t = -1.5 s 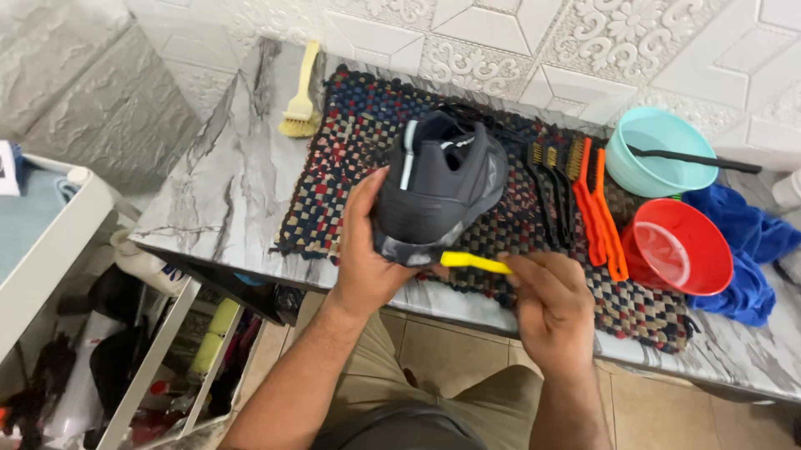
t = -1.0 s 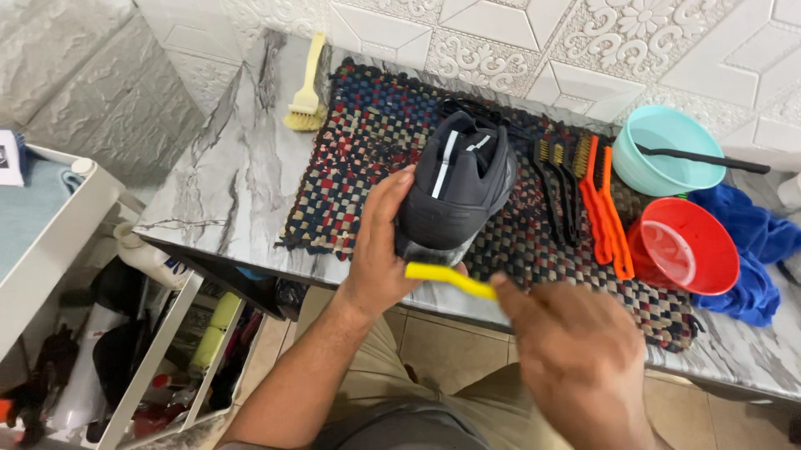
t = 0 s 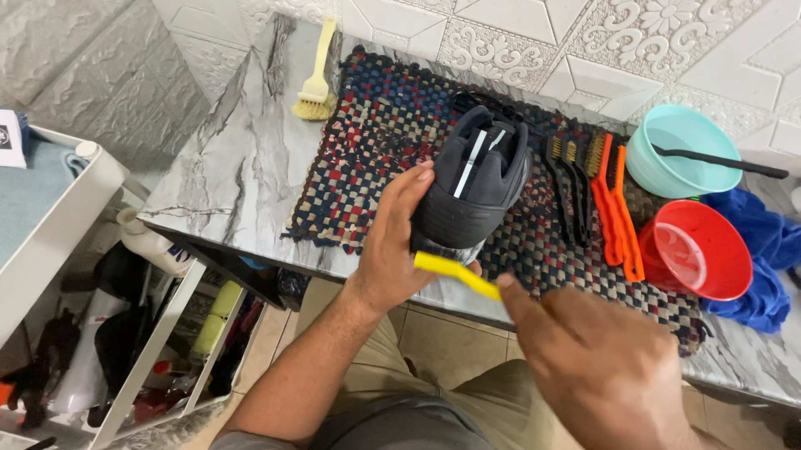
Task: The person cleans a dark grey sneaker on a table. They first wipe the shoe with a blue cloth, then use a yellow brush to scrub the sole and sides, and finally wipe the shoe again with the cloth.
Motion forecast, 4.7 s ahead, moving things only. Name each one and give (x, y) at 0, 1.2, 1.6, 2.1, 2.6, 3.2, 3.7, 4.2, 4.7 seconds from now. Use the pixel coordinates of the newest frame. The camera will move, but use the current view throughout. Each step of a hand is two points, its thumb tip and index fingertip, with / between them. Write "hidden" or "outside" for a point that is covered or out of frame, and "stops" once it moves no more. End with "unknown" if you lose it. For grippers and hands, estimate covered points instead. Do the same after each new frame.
small bright yellow brush: (468, 276) (498, 276) (489, 275) (488, 272) (511, 263) (511, 280) (467, 276) (485, 282) (475, 272)
left hand: (475, 271)/(428, 178) (457, 252)/(428, 173) (450, 232)/(426, 173) (453, 231)/(412, 170) (466, 240)/(421, 170) (463, 248)/(426, 183) (470, 272)/(438, 186) (472, 263)/(429, 179) (473, 265)/(434, 181)
right hand: (531, 310)/(507, 283) (550, 305)/(536, 284) (536, 297)/(524, 276) (538, 292)/(519, 270) (560, 280)/(536, 256) (563, 307)/(548, 283) (512, 304)/(500, 287) (537, 323)/(523, 291) (518, 295)/(511, 279)

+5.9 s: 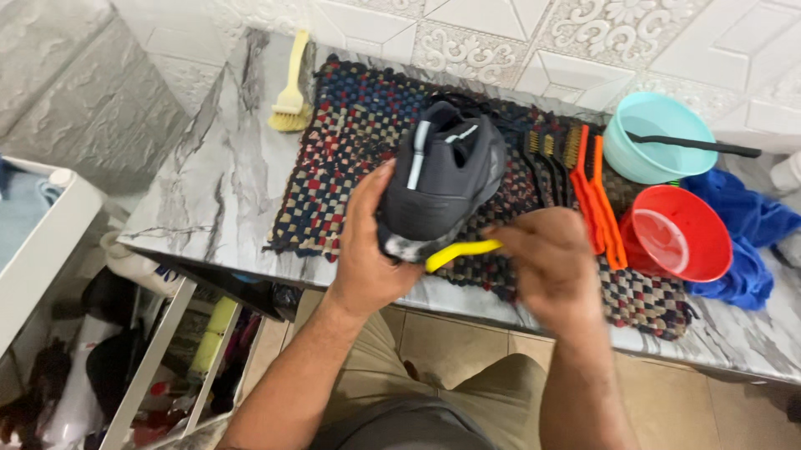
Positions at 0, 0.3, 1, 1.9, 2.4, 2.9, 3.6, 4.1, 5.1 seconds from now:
small bright yellow brush: (469, 249) (480, 235) (473, 222) (473, 255) (465, 253) (492, 220) (473, 241) (428, 275) (454, 258)
left hand: (437, 241)/(387, 170) (447, 258)/(379, 171) (433, 245)/(355, 163) (411, 237)/(372, 171) (408, 234)/(364, 171) (433, 244)/(363, 169) (425, 238)/(372, 170) (424, 251)/(389, 184) (410, 240)/(381, 172)
right hand: (514, 254)/(491, 240) (505, 229)/(496, 224) (502, 213)/(486, 208) (524, 261)/(499, 247) (500, 249)/(480, 241) (519, 217)/(503, 210) (511, 235)/(490, 230) (473, 295)/(460, 271) (503, 261)/(478, 249)

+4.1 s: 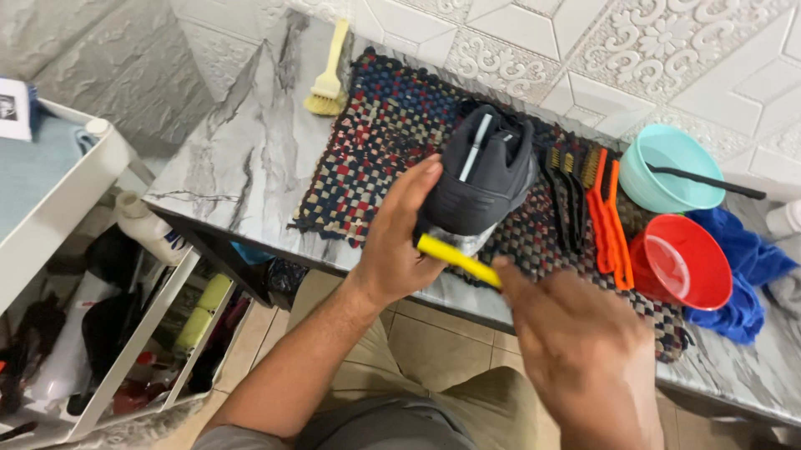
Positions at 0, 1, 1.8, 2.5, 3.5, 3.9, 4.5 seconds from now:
dark grey sneaker: (477, 176) (476, 172) (465, 169) (458, 159) (454, 152) (487, 151) (497, 152)
small bright yellow brush: (466, 262) (484, 252) (489, 225) (493, 211) (483, 224) (485, 232) (495, 238)
left hand: (459, 240)/(436, 171) (440, 231)/(427, 159) (443, 240)/(389, 148) (442, 237)/(379, 145) (434, 226)/(385, 146) (460, 214)/(431, 142) (480, 231)/(438, 143)
right hand: (508, 286)/(498, 262) (532, 260)/(509, 246) (523, 227)/(506, 217) (541, 213)/(511, 202) (536, 238)/(508, 215) (542, 258)/(517, 228) (558, 266)/(524, 234)

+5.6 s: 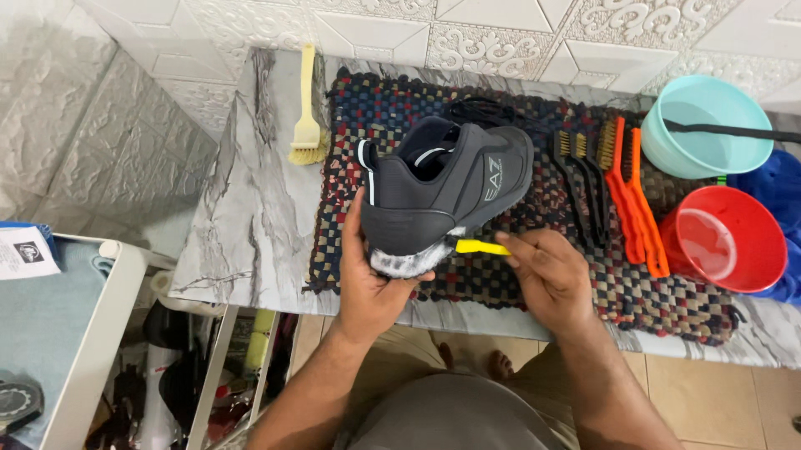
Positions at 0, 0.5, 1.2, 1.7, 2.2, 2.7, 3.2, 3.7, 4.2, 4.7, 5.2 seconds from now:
dark grey sneaker: (442, 190) (445, 194) (449, 197) (446, 190) (447, 194) (440, 191) (433, 196) (434, 196) (433, 194) (448, 207) (447, 205)
small bright yellow brush: (486, 247) (486, 249) (491, 246) (467, 262) (577, 251) (758, 264) (747, 255) (742, 259) (754, 259) (533, 269) (517, 250)
left hand: (438, 273)/(359, 190) (432, 271)/(361, 190) (443, 276)/(372, 191) (423, 263)/(360, 194) (437, 271)/(354, 193) (433, 276)/(363, 207) (421, 278)/(356, 211) (423, 278)/(357, 208) (406, 271)/(341, 208) (412, 285)/(344, 206) (417, 285)/(347, 204)
right hand: (508, 253)/(498, 237) (520, 245)/(502, 235) (544, 247)/(506, 236) (522, 255)/(484, 252) (605, 273)/(597, 247) outside/(785, 275) outside/(763, 265) (799, 293)/(764, 268) (776, 285)/(786, 271) (563, 278)/(560, 267) (556, 254)/(543, 241)

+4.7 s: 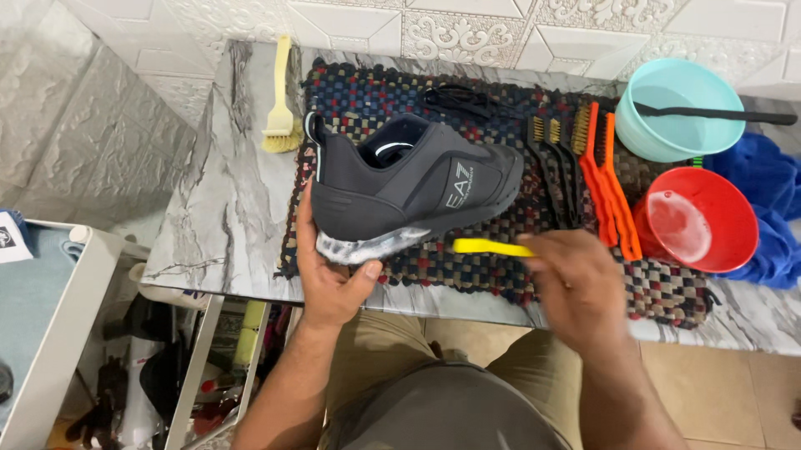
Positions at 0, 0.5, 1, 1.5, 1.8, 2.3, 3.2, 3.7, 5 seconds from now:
small bright yellow brush: (497, 247) (478, 227) (445, 235) (470, 226) (484, 219) (446, 239) (481, 219) (494, 220) (473, 237)
left hand: (372, 264)/(304, 186) (377, 263)/(307, 184) (382, 265)/(307, 187) (386, 267)/(313, 188) (386, 264)/(310, 187) (384, 264)/(310, 187) (386, 264)/(311, 187) (392, 268)/(317, 190) (398, 275)/(310, 195)
right hand: (526, 256)/(522, 245) (516, 230)/(503, 218) (489, 230)/(472, 224) (525, 231)/(493, 223) (532, 220)/(506, 211) (501, 236)/(471, 230) (529, 217)/(505, 216) (535, 220)/(514, 215) (515, 248)/(492, 242)

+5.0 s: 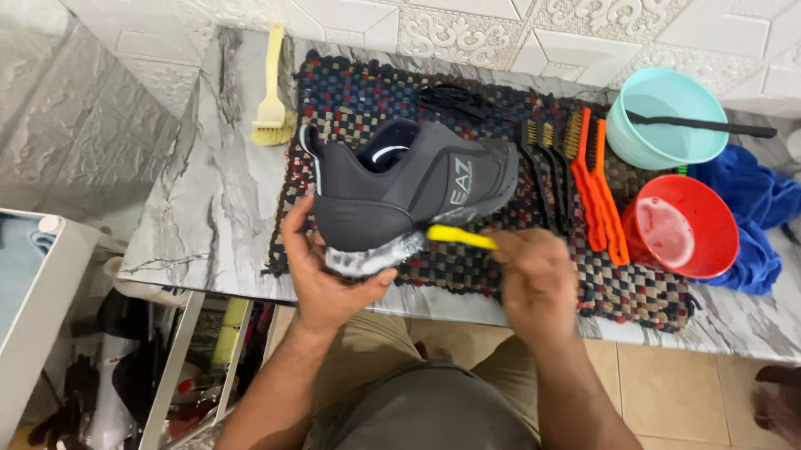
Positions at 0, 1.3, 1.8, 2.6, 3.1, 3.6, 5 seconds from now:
dark grey sneaker: (409, 193) (415, 196) (463, 195) (479, 200) (441, 187) (418, 196) (415, 195)
small bright yellow brush: (467, 238) (451, 258) (486, 272) (501, 297) (450, 273) (455, 259) (503, 232)
left hand: (391, 275)/(302, 190) (405, 278)/(318, 195) (466, 280)/(412, 185) (476, 287)/(428, 192) (428, 270)/(360, 179) (401, 285)/(320, 200) (397, 277)/(317, 201)
right hand: (509, 250)/(487, 244) (489, 264)/(476, 266) (575, 262)/(519, 257) (590, 290)/(532, 285) (498, 281)/(476, 261) (482, 278)/(472, 264) (533, 253)/(522, 241)

